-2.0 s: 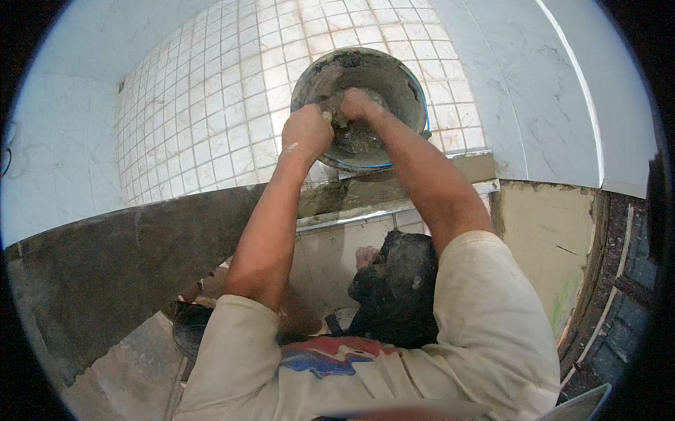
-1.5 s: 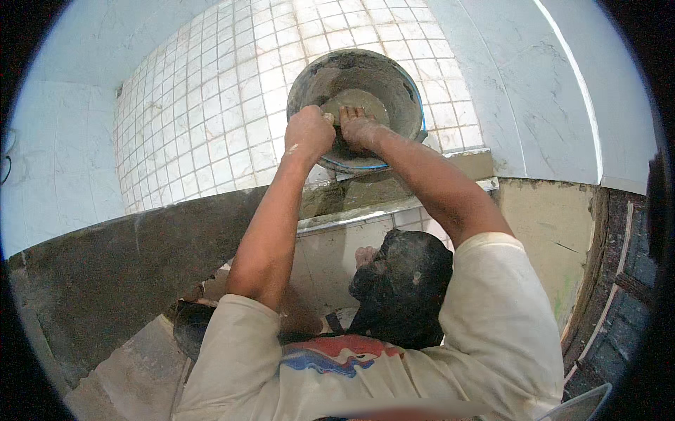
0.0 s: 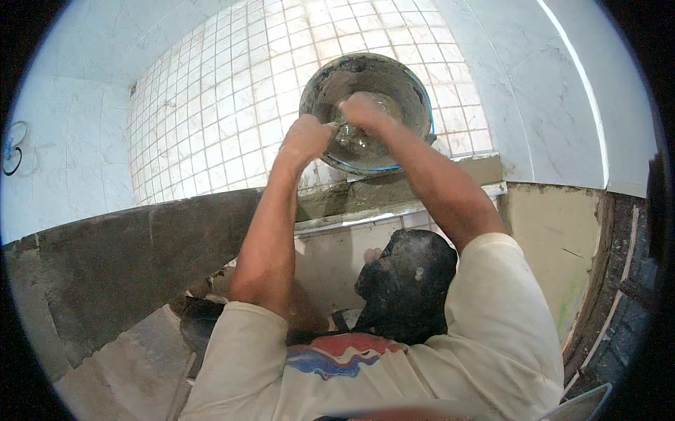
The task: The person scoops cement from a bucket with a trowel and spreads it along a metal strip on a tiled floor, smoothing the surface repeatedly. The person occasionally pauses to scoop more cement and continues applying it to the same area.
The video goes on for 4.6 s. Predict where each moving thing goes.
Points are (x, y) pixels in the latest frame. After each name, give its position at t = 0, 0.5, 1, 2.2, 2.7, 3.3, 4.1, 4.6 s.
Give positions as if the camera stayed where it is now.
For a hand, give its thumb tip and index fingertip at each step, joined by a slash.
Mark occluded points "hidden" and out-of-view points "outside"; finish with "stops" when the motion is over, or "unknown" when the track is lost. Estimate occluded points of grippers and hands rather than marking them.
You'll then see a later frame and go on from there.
wooden-handled trowel: (335, 124) (347, 115) (340, 118) (339, 137) (333, 131) (336, 136) (345, 119) (331, 115)
left hand: (337, 127)/(320, 141) (354, 121)/(340, 127) (334, 120)/(323, 132) (318, 149)/(319, 153) (321, 137)/(320, 147) (317, 143)/(320, 151) (338, 123)/(335, 129) (311, 88)/(302, 101)
right hand: (346, 115)/(350, 116) (351, 109)/(354, 105) (372, 118)/(372, 112) (370, 105)/(374, 105) (341, 118)/(353, 118) (370, 109)/(374, 109) (367, 115)/(363, 105) (357, 112)/(356, 110)

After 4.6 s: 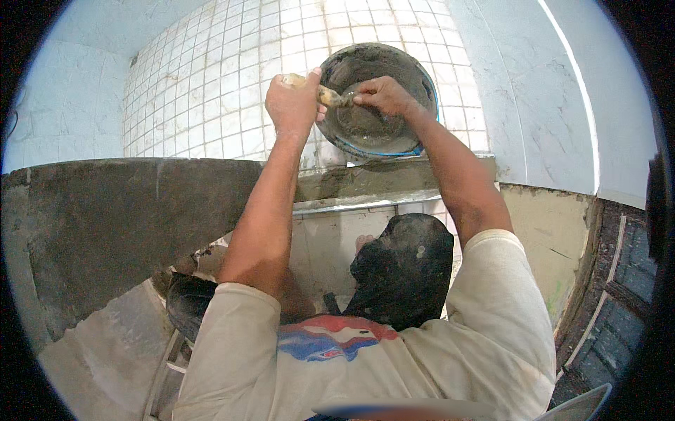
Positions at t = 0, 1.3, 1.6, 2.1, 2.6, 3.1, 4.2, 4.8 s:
wooden-handled trowel: (335, 99) (334, 90) (335, 86) (327, 87) (353, 89) (335, 90) (347, 86) (330, 78)
left hand: (319, 71)/(308, 83) (324, 64)/(310, 78) (314, 61)/(303, 75) (300, 55)/(286, 62) (333, 61)/(311, 70) (332, 66)/(315, 78) (341, 66)/(319, 67) (319, 55)/(299, 61)
right hand: (357, 101)/(356, 99) (348, 111)/(351, 111) (361, 115)/(360, 107) (353, 95)/(359, 91) (404, 93)/(409, 92) (351, 93)/(356, 87) (361, 93)/(366, 86) (373, 107)/(376, 104)

